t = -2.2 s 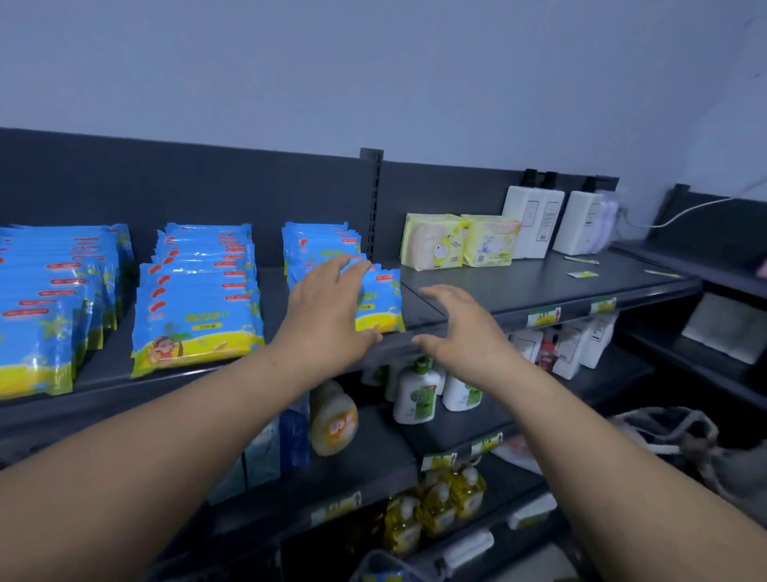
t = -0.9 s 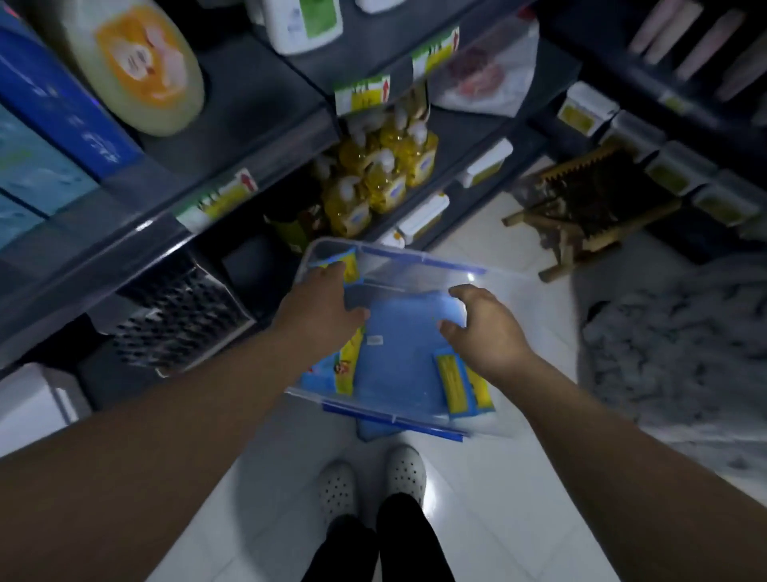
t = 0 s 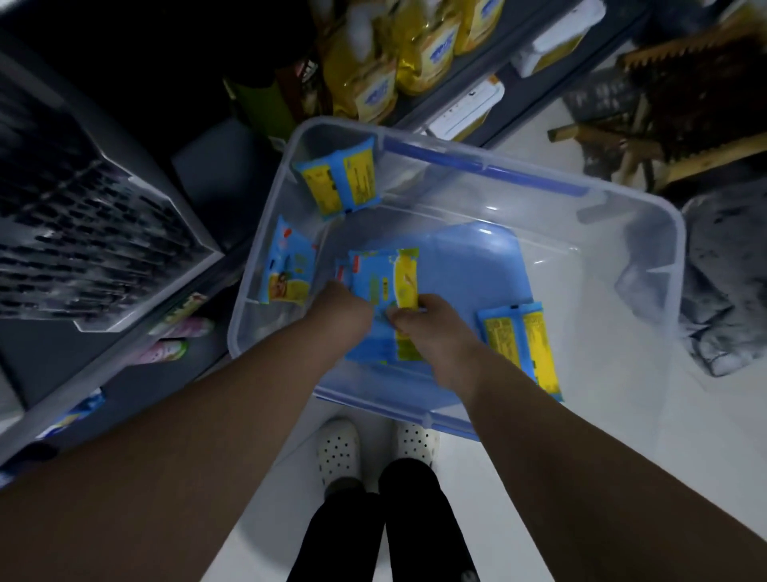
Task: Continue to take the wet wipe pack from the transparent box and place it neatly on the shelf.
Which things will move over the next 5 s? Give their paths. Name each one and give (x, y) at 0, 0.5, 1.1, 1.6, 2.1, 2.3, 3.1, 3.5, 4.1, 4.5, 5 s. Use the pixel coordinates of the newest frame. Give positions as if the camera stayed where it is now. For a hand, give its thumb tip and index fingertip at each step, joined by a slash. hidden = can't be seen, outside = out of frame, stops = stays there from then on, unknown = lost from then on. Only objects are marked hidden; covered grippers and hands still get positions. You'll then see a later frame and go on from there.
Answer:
blue and yellow wet wipe pack: (386, 298) (463, 261) hidden hidden hidden hidden hidden hidden hidden hidden hidden
left hand: (357, 308)/(357, 303) (404, 265)/(407, 256) unknown
right hand: (381, 311)/(384, 316) (470, 278)/(456, 277) unknown

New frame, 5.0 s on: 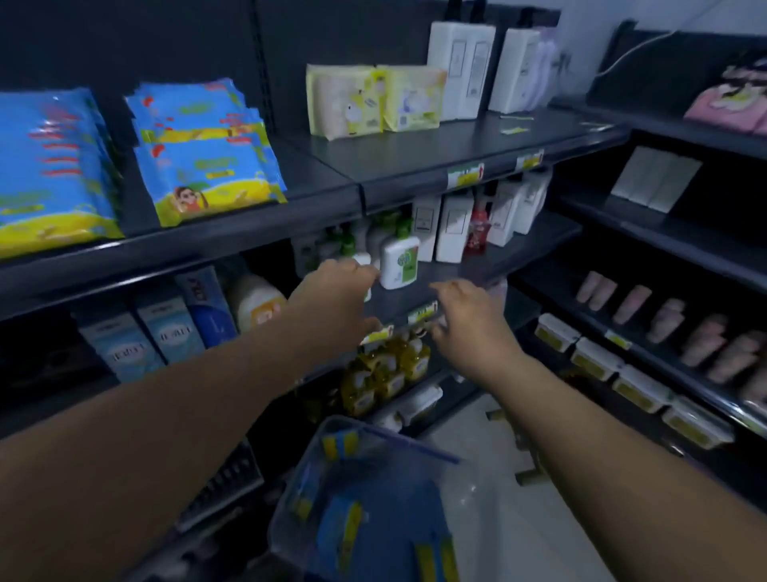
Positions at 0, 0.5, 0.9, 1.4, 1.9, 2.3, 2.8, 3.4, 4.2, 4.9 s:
blue and yellow wet wipe pack: (339, 534) (339, 534) (339, 534) (340, 534) (365, 517) (372, 466) (321, 350) (139, 231) outside outside
blue and yellow wet wipe pack: (435, 560) (435, 560) (435, 560) (430, 567) (421, 546) (414, 469) (391, 354) (265, 213) outside outside
left hand: (385, 323)/(377, 272) (380, 431)/(371, 399) (363, 509)/(359, 469) (349, 546)/(321, 510) (368, 527)/(357, 517) (369, 468)/(367, 457) (316, 365)/(317, 358) (102, 243)/(116, 228) outside outside
right hand: (428, 322)/(431, 286) (425, 450)/(432, 420) (416, 535)/(427, 508) outside/(450, 562) (427, 552)/(428, 554) (423, 482)/(422, 473) (413, 372)/(409, 366) (317, 225)/(361, 188) (62, 192)/(73, 164) (58, 183)/(63, 175)

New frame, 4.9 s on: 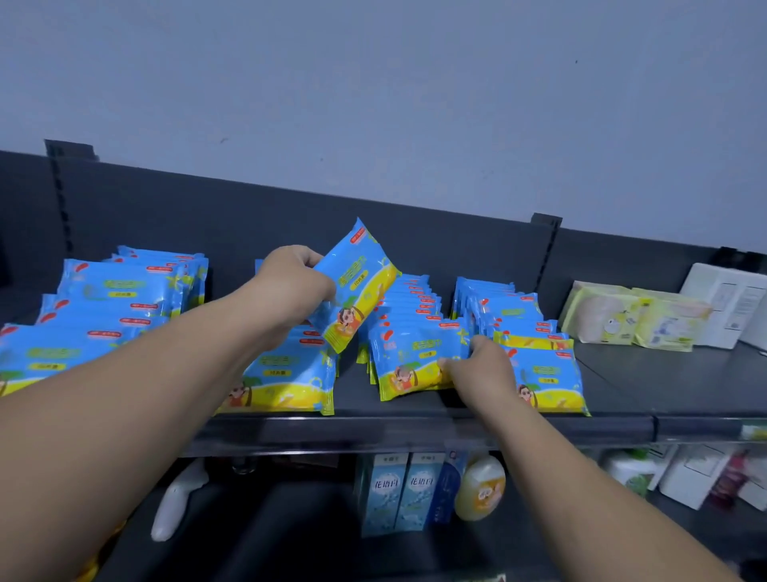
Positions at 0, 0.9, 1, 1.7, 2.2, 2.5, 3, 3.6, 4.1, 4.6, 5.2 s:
blue and yellow wet wipe pack: (354, 284) (418, 377) (418, 378) (428, 377) stops
left hand: (332, 296)/(335, 278) (406, 361)/(397, 329) (413, 362)/(400, 322) (563, 483)/(563, 409) outside/(635, 566) outside outside outside outside outside outside
right hand: (443, 357)/(461, 359) (475, 353)/(478, 331) (475, 357)/(478, 332) (607, 519)/(608, 461) outside outside outside outside outside outside outside

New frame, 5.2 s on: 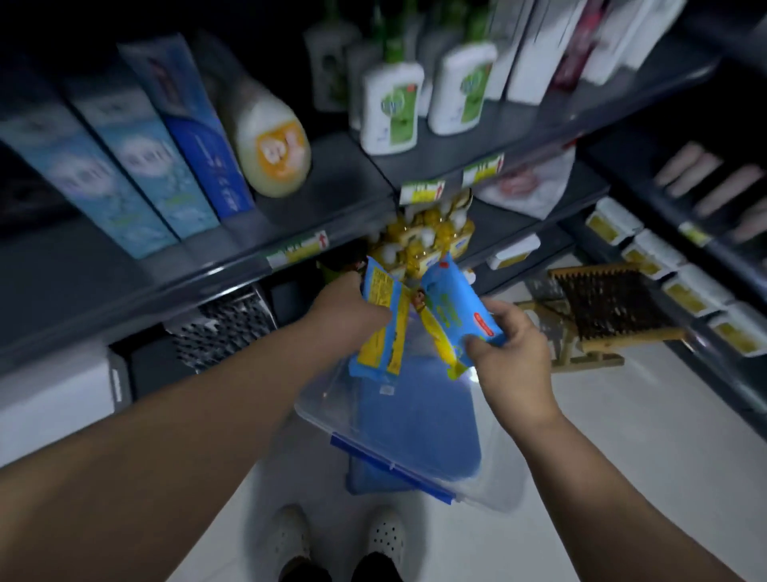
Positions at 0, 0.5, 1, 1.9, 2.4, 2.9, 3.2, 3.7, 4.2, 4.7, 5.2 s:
blue and yellow wet wipe pack: (382, 322) (161, 257) hidden hidden hidden hidden hidden hidden hidden hidden hidden
blue and yellow wet wipe pack: (455, 314) (314, 227) hidden hidden hidden hidden hidden hidden hidden hidden hidden
left hand: (386, 308)/(380, 301) (185, 178)/(187, 180) unknown
right hand: (470, 337)/(472, 304) (330, 260)/(306, 208) unknown

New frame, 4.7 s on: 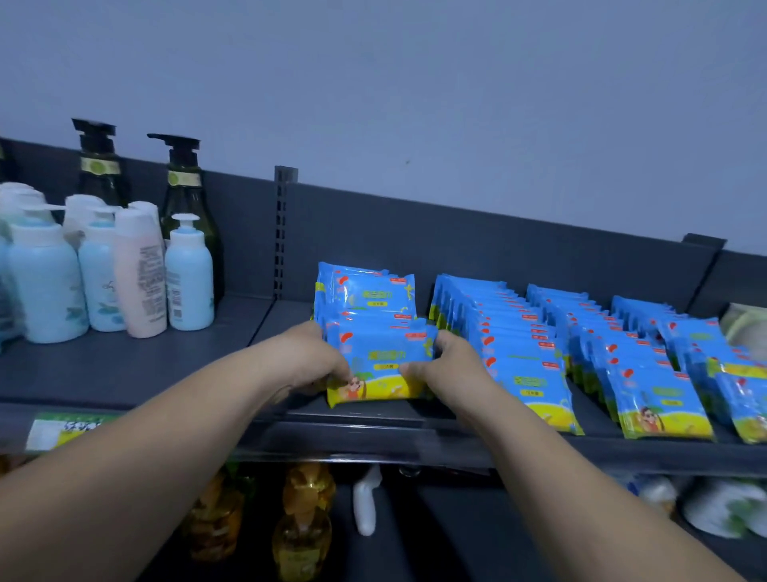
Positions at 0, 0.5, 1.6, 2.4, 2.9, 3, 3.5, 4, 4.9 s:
blue and yellow wet wipe pack: (381, 365) (373, 380) (379, 384) stops
blue and yellow wet wipe pack: hidden hidden (359, 288) (359, 288) (357, 291) (354, 287) (358, 272) (365, 288) (359, 289)
left hand: (353, 379)/(345, 359) (365, 363)/(358, 338) (353, 316)/(348, 321) (332, 296)/(334, 302) (315, 287)/(321, 287) (313, 272)/(322, 274) (356, 239)/(358, 232) (328, 276)/(340, 271) (338, 265)/(332, 283)
right hand: (398, 366)/(406, 347) (396, 338)/(416, 326) (385, 312)/(389, 331) (397, 294)/(397, 292) (388, 281)/(385, 271) (388, 272)/(382, 264) (362, 262)/(363, 260) (407, 298)/(405, 301) (383, 278)/(389, 278)

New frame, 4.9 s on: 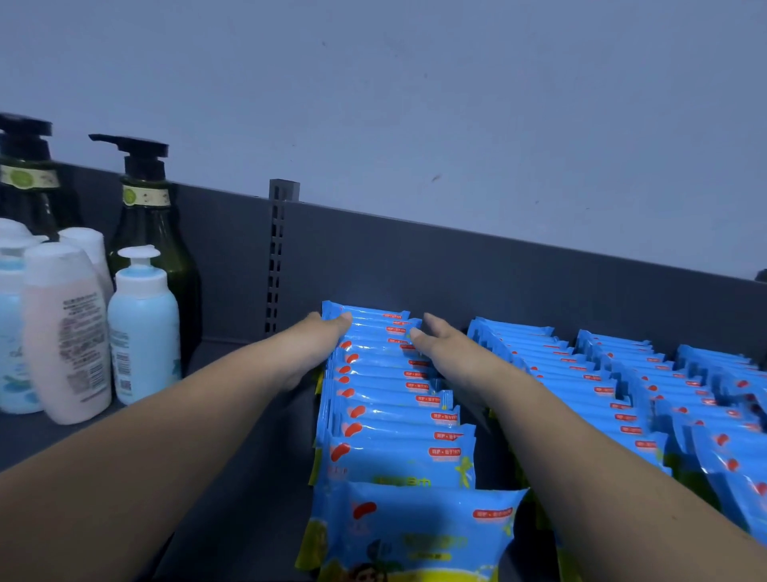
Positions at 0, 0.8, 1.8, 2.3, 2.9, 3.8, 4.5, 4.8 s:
blue and yellow wet wipe pack: (419, 536) (419, 536) (419, 536) (415, 519) (407, 528) (401, 511) stops
left hand: (350, 312)/(340, 331) (352, 286)/(352, 329) (413, 337)/(403, 365) (387, 491)/(348, 414) (392, 398)/(339, 366) (383, 343)/(363, 340) (603, 448)/(541, 408) (588, 419)/(549, 400)
right hand: (409, 330)/(413, 324) (383, 331)/(404, 324) (443, 362)/(419, 335) (439, 514)/(432, 376) (404, 456)/(410, 405) (377, 390)/(389, 354) (627, 453)/(624, 412) (638, 418)/(623, 386)

